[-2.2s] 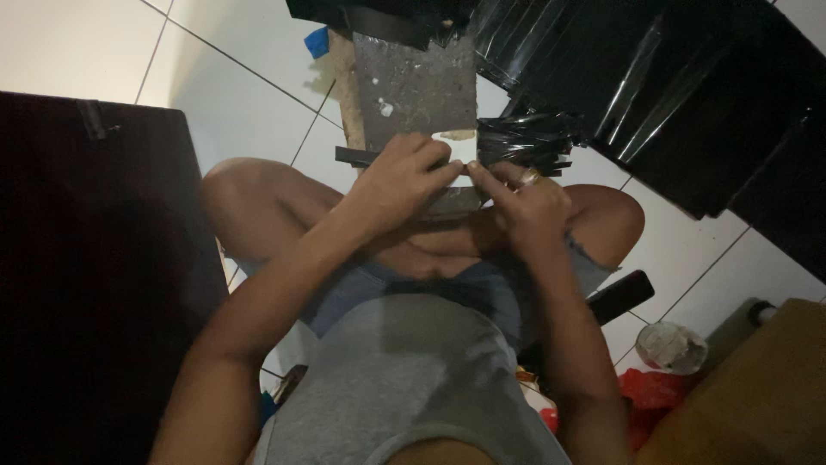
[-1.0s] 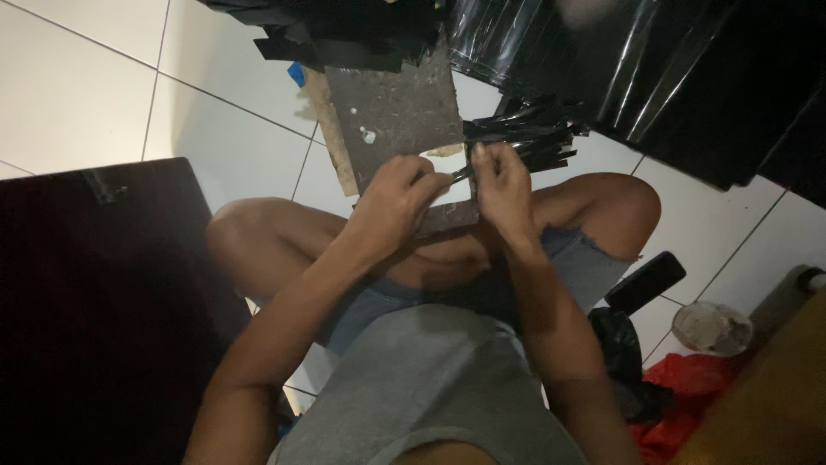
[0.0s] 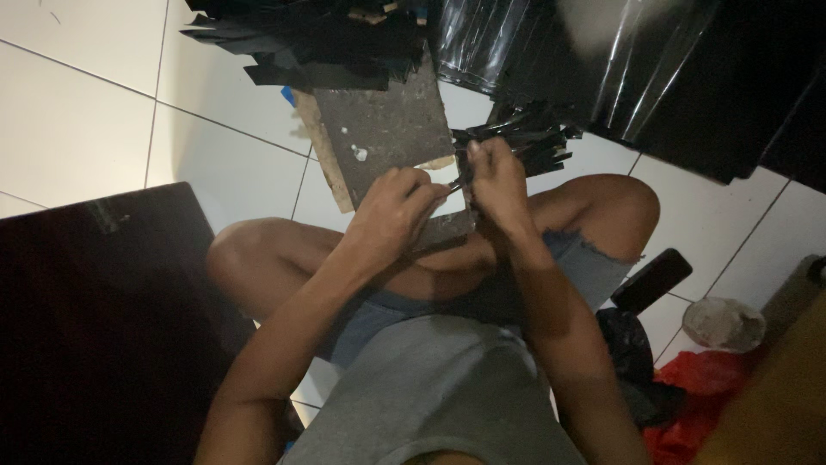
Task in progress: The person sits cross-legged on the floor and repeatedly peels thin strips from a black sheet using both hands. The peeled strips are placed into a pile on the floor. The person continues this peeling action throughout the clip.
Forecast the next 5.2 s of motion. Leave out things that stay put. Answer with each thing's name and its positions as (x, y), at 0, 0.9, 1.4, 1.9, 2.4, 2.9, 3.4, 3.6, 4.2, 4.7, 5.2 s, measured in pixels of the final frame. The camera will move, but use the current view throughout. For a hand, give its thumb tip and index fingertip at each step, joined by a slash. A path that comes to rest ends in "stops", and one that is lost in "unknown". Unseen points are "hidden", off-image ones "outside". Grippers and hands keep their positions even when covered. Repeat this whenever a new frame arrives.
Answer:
thin black plastic strip: (458, 183) (464, 176) (470, 164) (488, 137) (596, 113) (416, 218) (454, 226) (483, 210) (511, 141) hidden hidden
left hand: (440, 203)/(443, 190) (443, 205)/(444, 193) (441, 207)/(451, 193) (443, 223)/(455, 202) (435, 216)/(435, 205) (431, 215)/(452, 195) (394, 222)/(417, 190) (370, 229)/(378, 190) (317, 423)/(322, 381) (335, 366)/(335, 334) (307, 60)/(284, 17)
right hand: (476, 146)/(475, 158) (479, 131)/(486, 141) (481, 129)/(489, 139) (482, 131)/(493, 130) (599, 130)/(591, 127) (504, 285)/(508, 279) (548, 241)/(552, 232) (588, 211)/(593, 198) (572, 123)/(568, 112) (589, 123)/(588, 114) (600, 123)/(597, 117)

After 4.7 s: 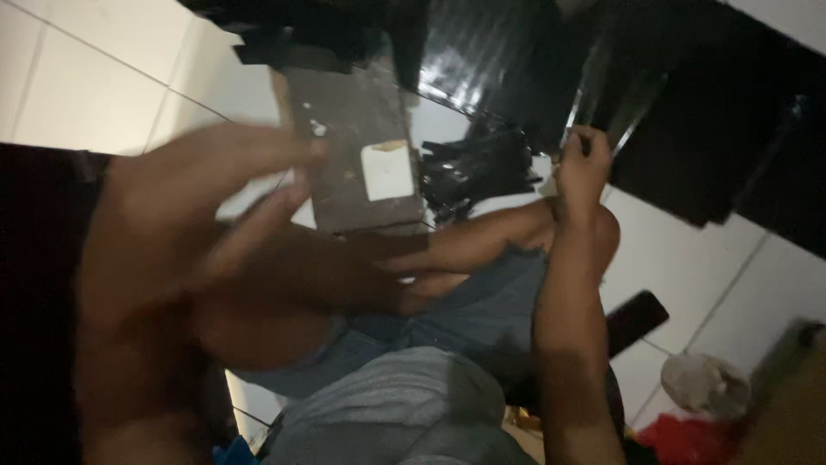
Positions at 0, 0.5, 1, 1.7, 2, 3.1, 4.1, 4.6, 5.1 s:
thin black plastic strip: hidden hidden hidden hidden (367, 157) (354, 171) (387, 185) (419, 177) (432, 181)
left hand: (307, 197)/(313, 154) (335, 27)/outside (358, 22)/outside (358, 44)/(352, 11) (387, 165)/(394, 151) (400, 175)/(402, 159) (409, 216)/(415, 162) (394, 183)/(405, 166) (396, 182)/(409, 166)
right hand: (575, 140)/(575, 133) (585, 139)/(582, 136) (569, 135)/(565, 133) (557, 138)/(557, 133) (562, 129)/(563, 123) (424, 168)/(416, 152) (442, 160)/(444, 168) (453, 156)/(452, 168) (467, 154)/(467, 168)

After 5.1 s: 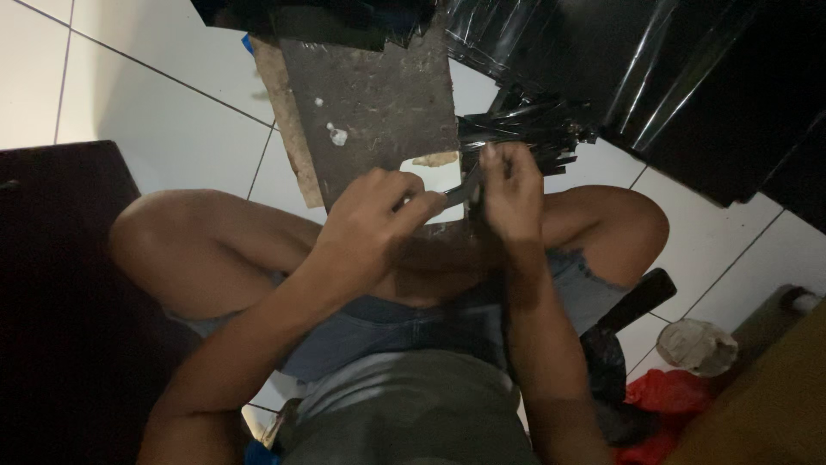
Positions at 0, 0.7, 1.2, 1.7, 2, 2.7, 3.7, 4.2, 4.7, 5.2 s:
thin black plastic strip: (454, 195) (465, 191) (475, 165) (456, 177) (440, 187) (361, 195) (360, 195) (398, 201) (436, 185) (443, 188)
left hand: (420, 215)/(438, 198) (431, 224)/(451, 202) (447, 235)/(462, 197) (458, 211)/(462, 187) (435, 205)/(444, 174) (412, 206)/(422, 189) (403, 215)/(420, 200) (432, 204)/(434, 192) (417, 210)/(434, 190) (429, 207)/(436, 190)
right hand: (488, 149)/(485, 162) (490, 134)/(489, 145) (494, 129)/(495, 141) (606, 209)/(604, 212) (435, 306)/(443, 290) (452, 207)/(443, 184) (484, 214)/(445, 192) (457, 150)/(456, 157) (466, 152)/(464, 162) (469, 140)/(465, 151)

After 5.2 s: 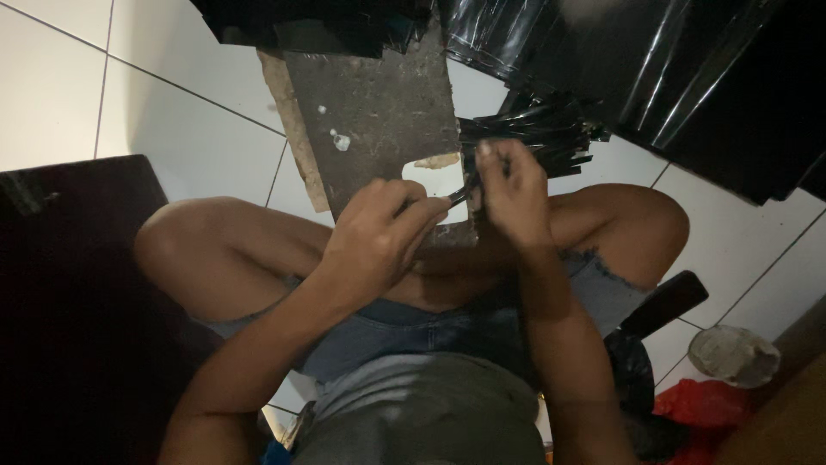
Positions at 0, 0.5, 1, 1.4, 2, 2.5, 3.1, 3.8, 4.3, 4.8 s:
thin black plastic strip: (456, 198) (461, 196) (468, 196) (474, 186) (486, 156) hidden hidden hidden hidden hidden
thin black plastic strip: hidden hidden hidden hidden hidden hidden hidden hidden (354, 150) (391, 214)
left hand: (439, 219)/(446, 202) (439, 219)/(448, 203) (443, 221)/(452, 206) (448, 227)/(459, 212) (461, 233)/(479, 215) (459, 232)/(473, 213) (454, 237)/(469, 221) (362, 59)/(356, 3) (399, 152)/(401, 124) (438, 247)/(443, 224)
right hand: (483, 148)/(480, 159) (488, 136)/(489, 151) (487, 127)/(488, 144) (489, 122)/(492, 138) (514, 112)/(515, 125) (630, 137)/(625, 133) (591, 161)/(583, 149) (602, 163)/(605, 158) (604, 168)/(603, 163) (499, 220)/(498, 193)

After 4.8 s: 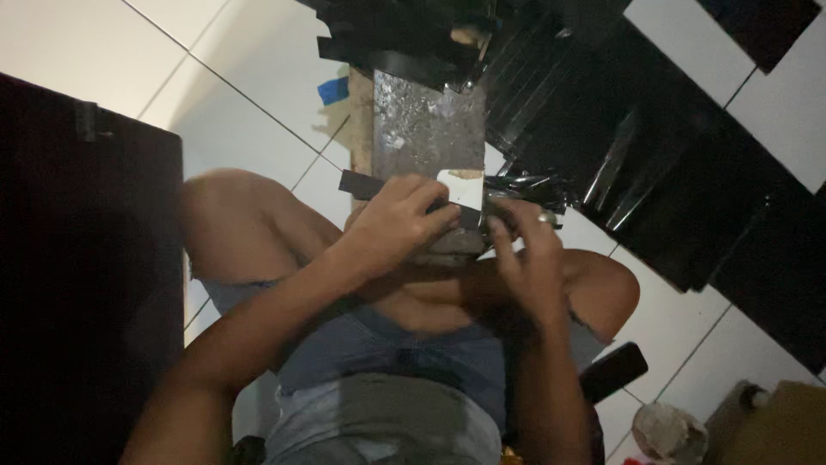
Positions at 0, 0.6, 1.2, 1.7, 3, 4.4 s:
thin black plastic strip: (410, 200) (400, 206) (404, 204) (410, 216) (477, 217) (493, 210)
left hand: (448, 231)/(456, 212) (447, 225)/(458, 204) (435, 225)/(458, 210) (461, 224)/(461, 213) (460, 223)/(466, 211) (456, 264)/(480, 213)
right hand: (494, 224)/(497, 203) (474, 219)/(477, 199) (490, 229)/(478, 207) (487, 199)/(480, 205) (501, 189)/(494, 204) (511, 179)/(505, 194)

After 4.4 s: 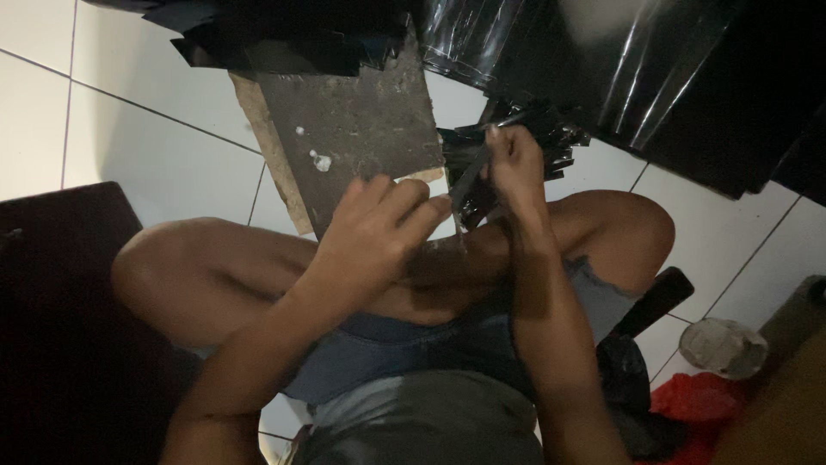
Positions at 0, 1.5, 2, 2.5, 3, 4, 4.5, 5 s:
thin black plastic strip: (470, 178) (378, 191) (352, 192) (345, 187) (346, 187) (395, 192) (429, 178) (437, 173)
left hand: (430, 265)/(442, 202) (393, 227)/(417, 194) (406, 201)/(409, 178) (402, 195)/(409, 174) (391, 206)/(408, 177) (416, 198)/(429, 168) (415, 226)/(422, 183) (402, 203)/(423, 175)
right hand: (491, 125)/(490, 143) (522, 304)/(623, 280) (441, 192)/(434, 162) (436, 192)/(428, 163) (446, 190)/(425, 174) (454, 152)/(451, 159) (464, 141)/(460, 151) (468, 131)/(467, 146)

